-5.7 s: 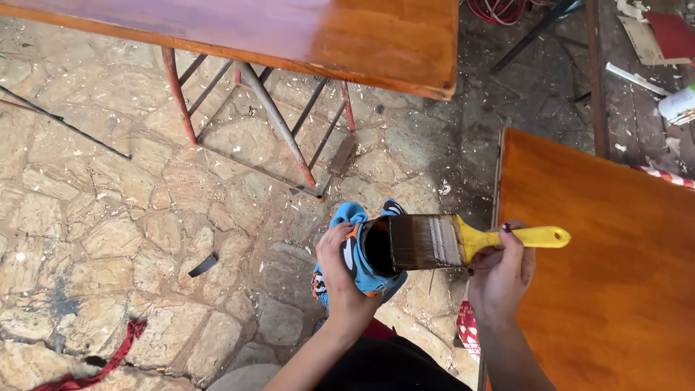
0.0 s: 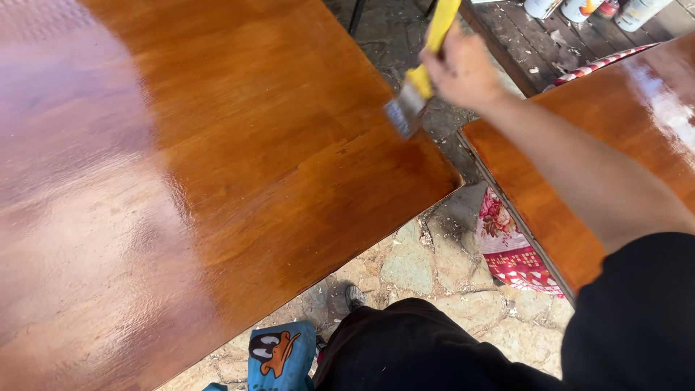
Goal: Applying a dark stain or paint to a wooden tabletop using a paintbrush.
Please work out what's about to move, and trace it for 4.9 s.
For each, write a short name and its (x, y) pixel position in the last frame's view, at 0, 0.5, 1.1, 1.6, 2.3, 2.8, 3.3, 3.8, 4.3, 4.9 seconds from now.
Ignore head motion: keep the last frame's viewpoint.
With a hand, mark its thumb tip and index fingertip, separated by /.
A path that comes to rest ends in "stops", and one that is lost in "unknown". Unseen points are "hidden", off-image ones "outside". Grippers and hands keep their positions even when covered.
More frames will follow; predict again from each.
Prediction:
yellow-handled paintbrush: (426, 67) (232, 214) (198, 267) (481, 104) (393, 197) outside (440, 139) (559, 153) (406, 312) outside
stain can wrapped in blue cartoon cloth: hidden hidden (281, 367) (301, 350) (334, 332) (315, 317) (306, 360) (322, 369) (303, 373) (280, 364)
right hand: (421, 54)/(429, 39) (237, 212)/(252, 200) (224, 282)/(222, 246) (484, 98)/(487, 84) (404, 192)/(396, 172) outside (448, 135)/(454, 114) (626, 138)/(633, 127) (422, 292)/(425, 278) outside

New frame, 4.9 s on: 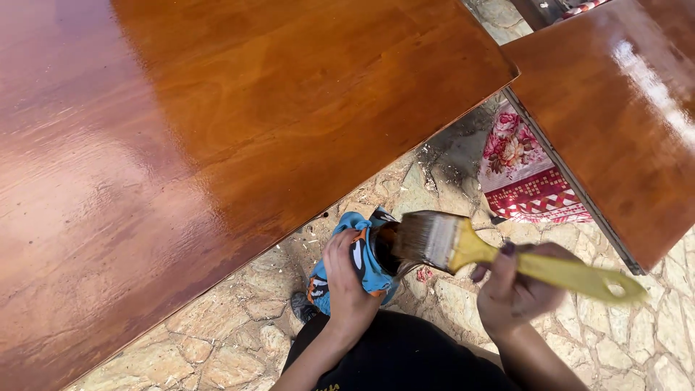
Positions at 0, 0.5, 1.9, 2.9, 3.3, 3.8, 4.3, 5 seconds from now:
yellow-handled paintbrush: (494, 256) (486, 287) (521, 196) (484, 20) outside outside outside (348, 71)
stain can wrapped in blue cartoon cloth: (365, 254) (369, 263) (431, 237) (413, 191) (392, 196) (390, 212) (390, 213) (378, 220)
left hand: (388, 274)/(357, 231) (392, 274)/(362, 235) (462, 248)/(415, 216) (423, 215)/(403, 168) (396, 213)/(372, 176) (391, 230)/(365, 195) (387, 231)/(360, 196) (379, 242)/(349, 208)
right hand: (515, 248)/(529, 249) (503, 281)/(522, 282) (550, 182)/(552, 169) (514, 3)/(513, 10) outside outside outside (365, 77)/(352, 50)

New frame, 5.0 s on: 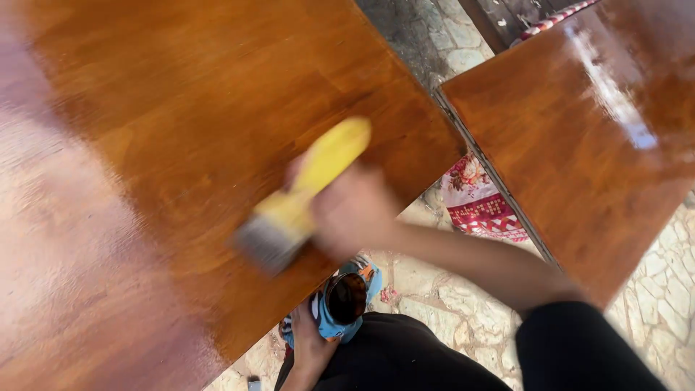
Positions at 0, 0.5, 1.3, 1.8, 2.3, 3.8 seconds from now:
yellow-handled paintbrush: (296, 202) (309, 234) (357, 233) (448, 185) (431, 81) (408, 16)
stain can wrapped in blue cartoon cloth: (342, 300) (329, 316) (323, 325) (319, 310) (327, 302) (326, 308)
left hand: (343, 325)/(311, 288) (335, 333)/(305, 302) (336, 343)/(297, 315) (326, 335)/(290, 301) (326, 319)/(300, 300) (344, 314)/(292, 308)
right hand: (317, 205)/(300, 181) (311, 240)/(315, 207) (354, 245)/(354, 217) (479, 168)/(477, 163) (451, 67)/(451, 58) (401, 16)/outside

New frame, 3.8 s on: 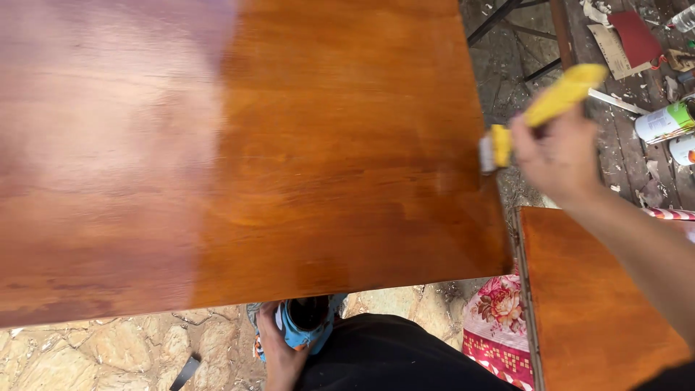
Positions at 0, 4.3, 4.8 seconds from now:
yellow-handled paintbrush: (527, 122) (312, 157) (615, 198)
right hand: (521, 119)/(524, 103) (323, 157)/(325, 143) (631, 197)/(633, 194)

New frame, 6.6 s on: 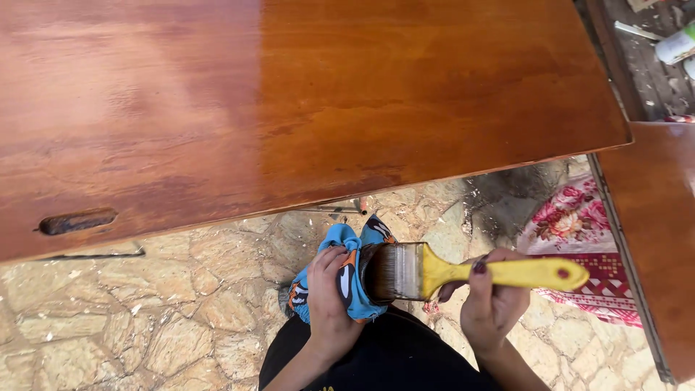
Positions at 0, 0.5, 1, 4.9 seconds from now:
yellow-handled paintbrush: (462, 273) (487, 231) (469, 202) (308, 115)
left hand: (379, 292)/(348, 253) (373, 279)/(344, 244) (364, 280)/(329, 244) unknown
right hand: (479, 267)/(482, 259) (520, 218)/(525, 205) (502, 188)/(505, 177) (313, 113)/(327, 108)

